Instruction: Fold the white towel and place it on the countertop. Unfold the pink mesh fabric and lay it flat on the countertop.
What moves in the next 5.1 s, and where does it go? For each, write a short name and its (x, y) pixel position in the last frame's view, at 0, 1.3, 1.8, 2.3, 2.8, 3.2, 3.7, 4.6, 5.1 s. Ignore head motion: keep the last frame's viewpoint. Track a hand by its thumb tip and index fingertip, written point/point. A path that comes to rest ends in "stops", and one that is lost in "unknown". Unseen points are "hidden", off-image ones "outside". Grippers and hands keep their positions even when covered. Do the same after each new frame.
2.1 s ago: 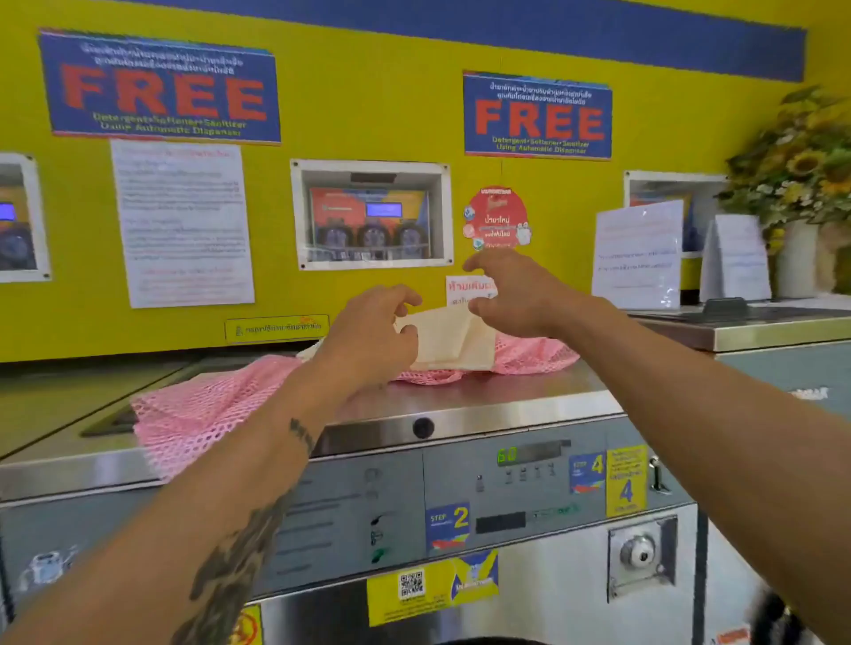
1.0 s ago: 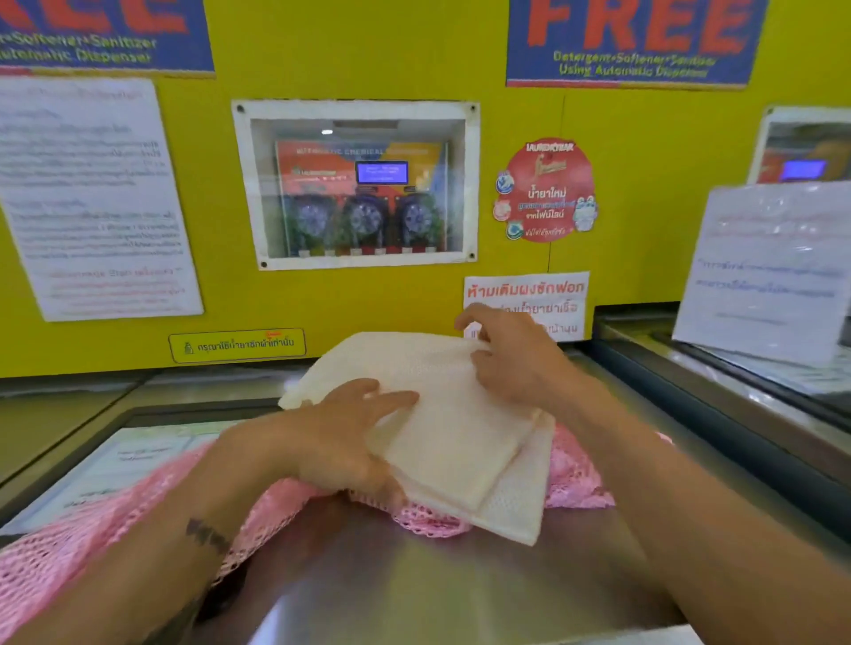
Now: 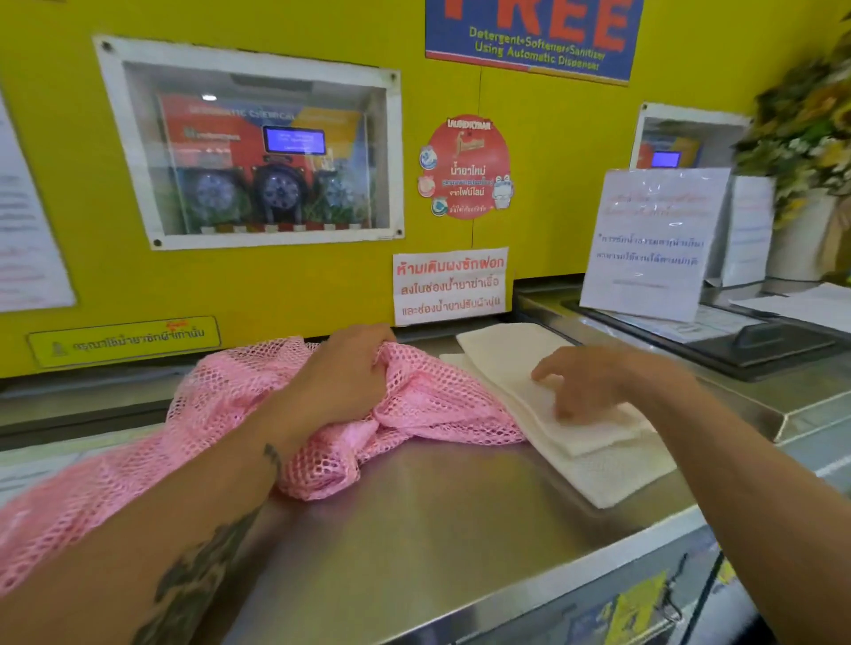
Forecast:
white towel: (565, 419) (578, 446) stops
pink mesh laundry bag: (226, 406) (302, 459) (299, 453) (285, 474) (144, 519) (147, 512) (224, 460) (216, 470) (290, 446)
pink mesh laundry bag: (406, 406) (529, 382) (612, 346) (629, 376) (501, 367) stops
left hand: (385, 359)/(401, 348) (374, 401)/(384, 382) (362, 385)/(387, 340) (360, 445)/(379, 417) (161, 455)/(160, 438) (58, 416)/(57, 385) (96, 479)/(128, 425) (268, 429)/(261, 412) (314, 318)/(320, 276)
right hand: (544, 395)/(520, 362) (523, 333)/(525, 300) (551, 345)/(527, 300) (467, 349)/(447, 301) (371, 394)/(355, 365) (317, 428)/(301, 383) (346, 377)/(324, 370) (362, 347)/(353, 351) (393, 321)/(401, 309)

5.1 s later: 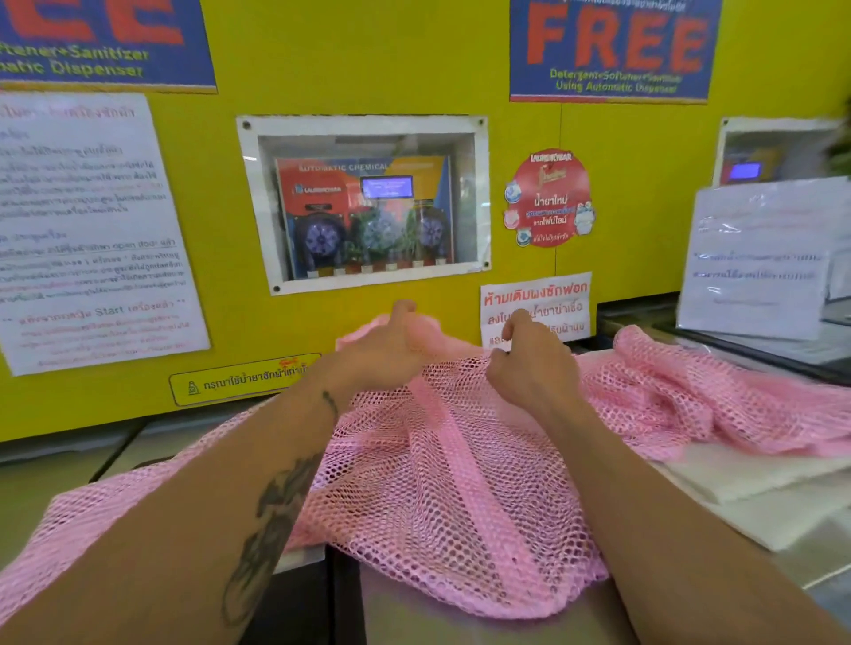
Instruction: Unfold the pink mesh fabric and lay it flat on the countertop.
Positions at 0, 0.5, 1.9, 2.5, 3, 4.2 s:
pink mesh laundry bag: (412, 479) (382, 493) (386, 558) (391, 532) (386, 546) (321, 505)
left hand: (425, 353)/(425, 312) (373, 478)/(367, 439) (334, 442)/(356, 405) (346, 428)/(353, 414) (167, 509)/(205, 489) (84, 556)/(116, 526)
right hand: (500, 352)/(506, 340) (432, 476)/(428, 419) (460, 427)/(448, 415) (424, 398)/(432, 386) (361, 439)/(361, 408) outside

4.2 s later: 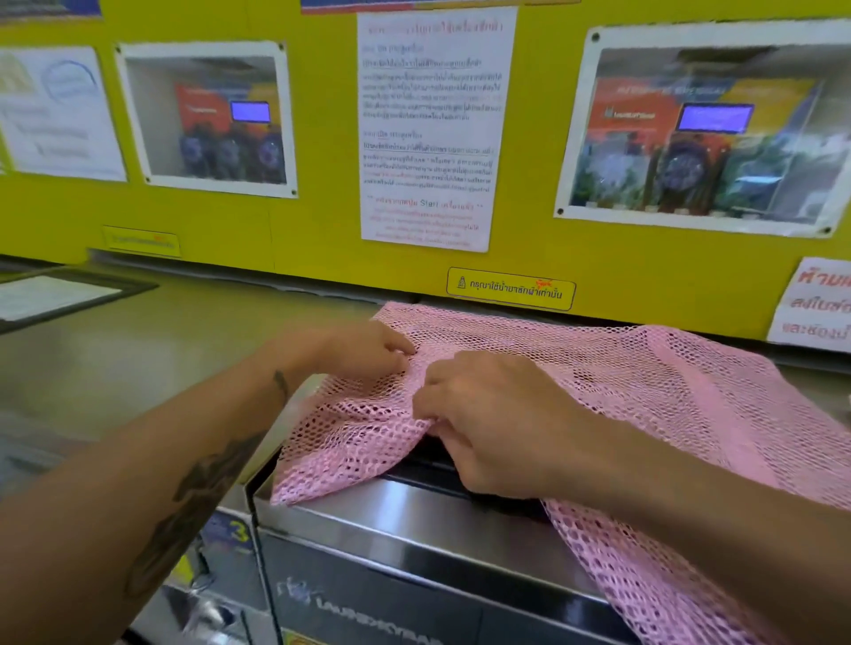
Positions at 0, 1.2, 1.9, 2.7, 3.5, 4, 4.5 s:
pink mesh laundry bag: (585, 406) (541, 476) (552, 473) (546, 476) (322, 399) stops
left hand: (408, 368)/(416, 359) (496, 381)/(480, 367) (501, 480)/(505, 397) (573, 398)/(550, 362) outside (733, 228)/(761, 226) (684, 300)/(697, 263)
right hand: (436, 429)/(435, 428) (598, 395)/(591, 364) (672, 430)/(647, 381) (746, 412)/(727, 350) outside outside (823, 361)/(776, 334)

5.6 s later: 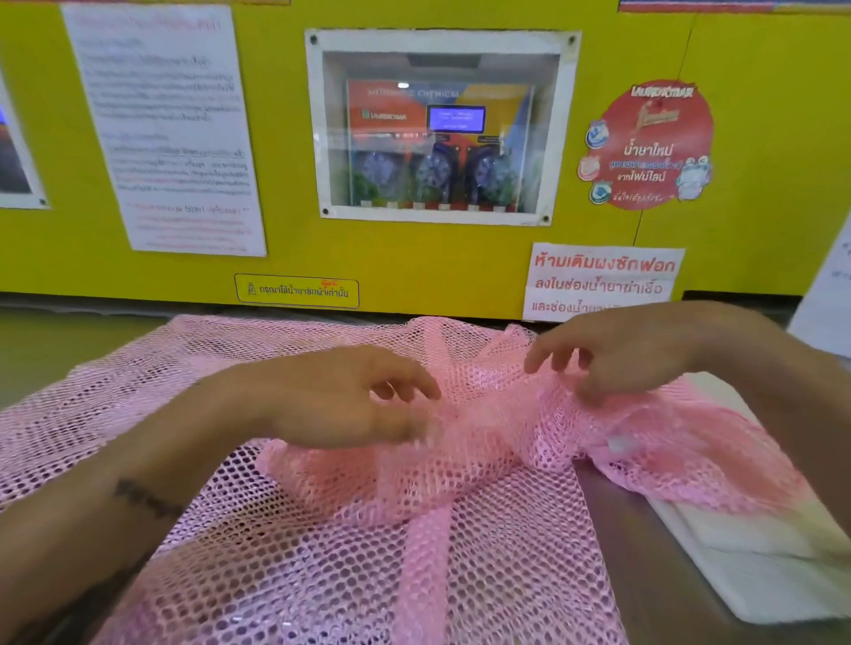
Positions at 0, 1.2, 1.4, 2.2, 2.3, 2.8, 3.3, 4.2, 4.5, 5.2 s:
pink mesh laundry bag: (525, 432) (485, 464) (430, 487) (288, 484) (277, 481) (128, 482) (159, 466) (117, 466) (133, 467) (307, 464)
left hand: (443, 429)/(454, 402) (275, 257)/(296, 248) (249, 301)/(265, 279) (175, 504)/(213, 433) (159, 471)/(200, 426) outside (84, 386)/(103, 383) (15, 363)/(50, 361) (81, 345)/(100, 329) (279, 330)/(293, 306)
right hand: (579, 397)/(523, 375) (479, 428)/(462, 436) (400, 342)/(373, 342) (264, 329)/(264, 333) (276, 308)/(279, 306) (165, 284)/(185, 294) (221, 311)/(229, 320) (184, 323)/(186, 324) (178, 312)/(182, 315) (427, 293)/(417, 287)

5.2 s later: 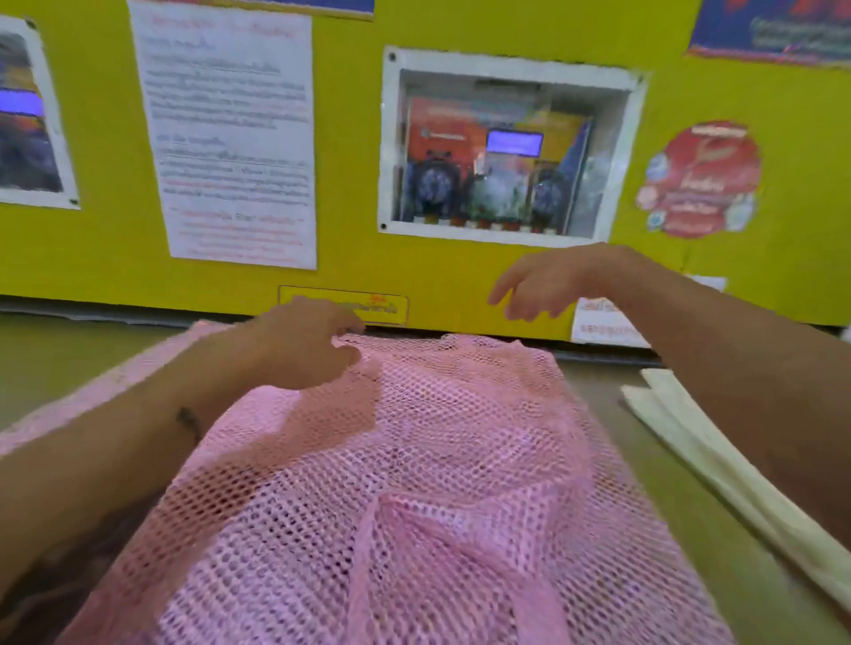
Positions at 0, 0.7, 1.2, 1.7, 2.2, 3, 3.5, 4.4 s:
pink mesh laundry bag: hidden hidden hidden hidden hidden hidden (432, 542) (141, 519)
pink mesh laundry bag: (412, 492) (409, 458) (407, 494) (416, 555) (491, 527) (345, 511) (324, 511) (177, 493)
left hand: (361, 347)/(366, 322) (419, 339)/(417, 342) (470, 351)/(480, 343) (523, 561)/(516, 518) outside (758, 500)/(658, 447) (671, 545)/(675, 415) outside
right hand: (507, 314)/(488, 306) (548, 356)/(543, 354) (577, 352)/(567, 356) (593, 553)/(562, 503) (647, 470)/(655, 491) (619, 382)/(570, 361) (568, 398)/(525, 357) (201, 300)/(158, 271)

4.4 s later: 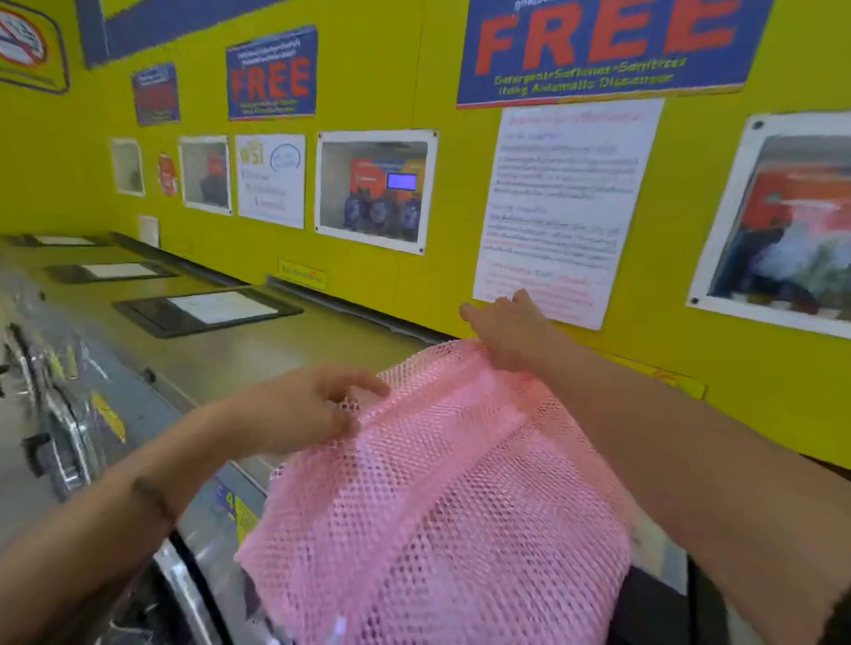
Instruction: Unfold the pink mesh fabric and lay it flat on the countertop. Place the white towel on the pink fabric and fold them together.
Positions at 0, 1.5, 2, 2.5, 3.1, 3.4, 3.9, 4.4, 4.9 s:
white towel: outside outside outside outside (682, 478) (507, 450) (481, 486) (473, 496) (478, 511)
pink mesh laundry bag: (452, 519) outside stops
pink mesh laundry bag: (445, 499) outside stops
left hand: (356, 424)/(396, 390) outside outside outside (518, 369)/(547, 320) (342, 426)/(360, 373) (430, 490)/(429, 449) (416, 482)/(440, 459) (344, 592)/(411, 504)
right hand: (498, 342)/(472, 312) outside outside outside (647, 394)/(621, 387) (570, 350)/(548, 338) (614, 426)/(597, 403) (597, 401)/(572, 377) (525, 469)/(500, 446)

